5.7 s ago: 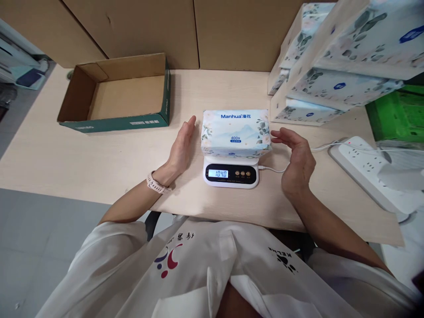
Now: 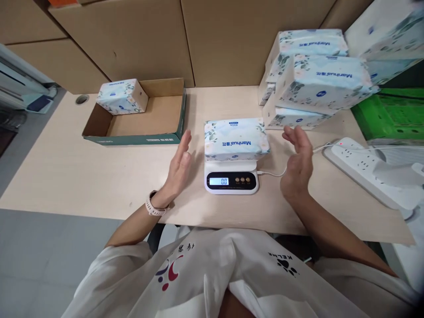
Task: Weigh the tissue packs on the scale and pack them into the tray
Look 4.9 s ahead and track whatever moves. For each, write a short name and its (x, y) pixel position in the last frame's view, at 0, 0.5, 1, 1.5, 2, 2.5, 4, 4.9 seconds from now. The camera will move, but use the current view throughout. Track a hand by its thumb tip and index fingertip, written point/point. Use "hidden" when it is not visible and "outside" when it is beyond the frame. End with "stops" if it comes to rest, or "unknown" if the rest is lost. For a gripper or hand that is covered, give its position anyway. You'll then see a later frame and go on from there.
floral Manhua tissue pack: (236, 139) (236, 139) (236, 139) (236, 139) (236, 139) (236, 139) (154, 108) (158, 93)
left hand: (188, 154)/(191, 131) (178, 142)/(187, 145) (179, 143)/(190, 148) (182, 144)/(191, 149) (181, 144)/(191, 149) (183, 145)/(192, 149) (162, 118)/(150, 103) (273, 50)/(286, 58)
right hand: (290, 156)/(291, 123) (316, 161)/(309, 131) (310, 159)/(292, 135) (306, 156)/(286, 137) (306, 157)/(285, 137) (305, 157)/(284, 137) (164, 125)/(167, 111) outside/(397, 69)

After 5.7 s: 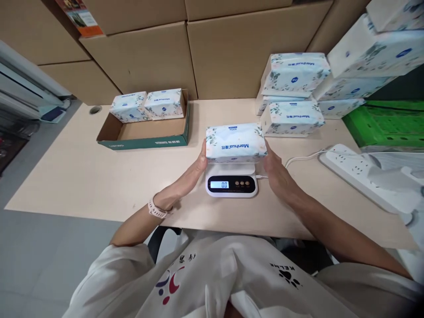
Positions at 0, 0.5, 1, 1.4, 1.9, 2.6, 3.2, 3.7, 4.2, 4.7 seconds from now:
floral Manhua tissue pack: (235, 143) (236, 143) (236, 143) (236, 143) (236, 143) (236, 143) (236, 143) (139, 110) (131, 128) (126, 129)
left hand: (206, 154)/(215, 132) (176, 140)/(197, 134) (179, 140)/(199, 141) (178, 140)/(196, 142) (180, 144)/(190, 146) (181, 148)/(189, 147) (196, 149)/(208, 132) (101, 99)/(107, 97) (152, 124)/(135, 103) (138, 137)/(130, 115)
right hand: (262, 156)/(255, 138) (302, 152)/(288, 136) (318, 146)/(294, 137) (317, 138)/(286, 142) (321, 138)/(286, 143) (317, 139)/(282, 145) (276, 153)/(259, 140) (156, 130)/(163, 112) (155, 144)/(157, 145) (160, 150)/(156, 146)

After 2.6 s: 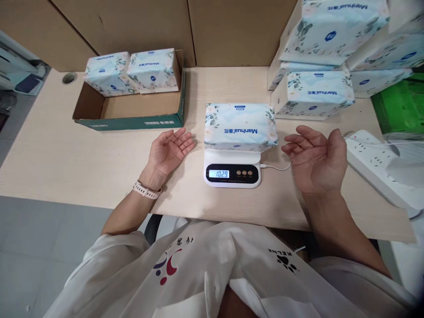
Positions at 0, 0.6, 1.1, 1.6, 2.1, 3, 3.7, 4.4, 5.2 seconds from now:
floral Manhua tissue pack: (240, 126) (240, 127) (114, 78) (111, 104) (105, 105) (97, 112) (102, 102) stops
floral Manhua tissue pack: (313, 94) (313, 94) (313, 94) (313, 94) (313, 94) (313, 94) (313, 94) (309, 93) (240, 127)
left hand: (174, 131)/(183, 130) (191, 135)/(206, 112) (54, 59)/(66, 57) (137, 100)/(112, 69) (122, 117)/(109, 87) (108, 129)/(85, 101) (132, 112)/(104, 101) unknown
right hand: (345, 124)/(297, 130) (289, 141)/(267, 123) (139, 107)/(148, 82) (143, 126)/(146, 127) (149, 133)/(145, 127) (152, 133)/(145, 129) (149, 139)/(139, 122) (362, 78)/(331, 82) (288, 133)/(280, 109)

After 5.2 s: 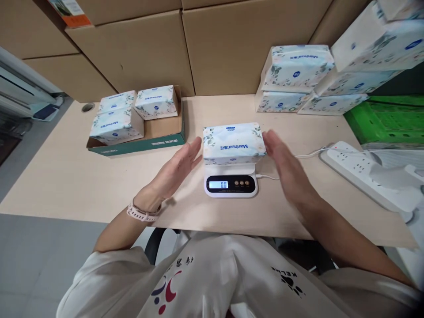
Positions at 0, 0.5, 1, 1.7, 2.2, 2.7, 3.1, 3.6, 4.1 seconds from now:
floral Manhua tissue pack: (233, 143) (233, 143) (233, 143) (233, 143) (233, 143) (233, 143) (233, 143) (233, 143) (195, 116)
left hand: (191, 139)/(210, 135) (170, 151)/(190, 132) (163, 147)/(193, 134) (165, 148)/(194, 136) (166, 146)/(195, 136) (172, 148)/(197, 137) (177, 151)/(200, 139) (181, 156)/(201, 140) (169, 146)/(167, 110)
right hand: (274, 146)/(267, 128) (290, 158)/(289, 131) (300, 162)/(297, 130) (299, 163)/(296, 133) (302, 163)/(292, 132) (303, 166)/(290, 133) (294, 168)/(281, 134) (293, 162)/(280, 133) (218, 145)/(223, 100)

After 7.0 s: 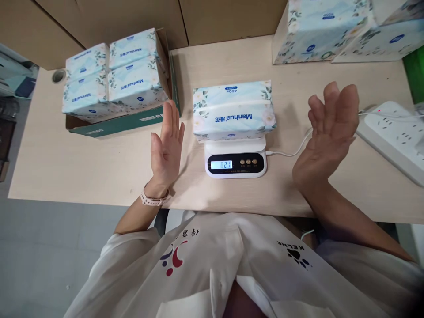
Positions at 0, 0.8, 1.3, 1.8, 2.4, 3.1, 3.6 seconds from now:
floral Manhua tissue pack: (234, 110) (234, 110) (234, 110) (234, 110) (234, 110) (234, 113) (116, 21)
left hand: (149, 136)/(177, 102) (144, 133)/(183, 104) (143, 131)/(185, 105) (149, 129)/(187, 106) (146, 129)/(188, 107) unknown
right hand: (339, 144)/(345, 91) (388, 146)/(353, 85) (391, 144)/(352, 85) (390, 146)/(349, 86) (391, 144)/(345, 89) (276, 142)/(267, 114) (163, 80)/(152, 1)

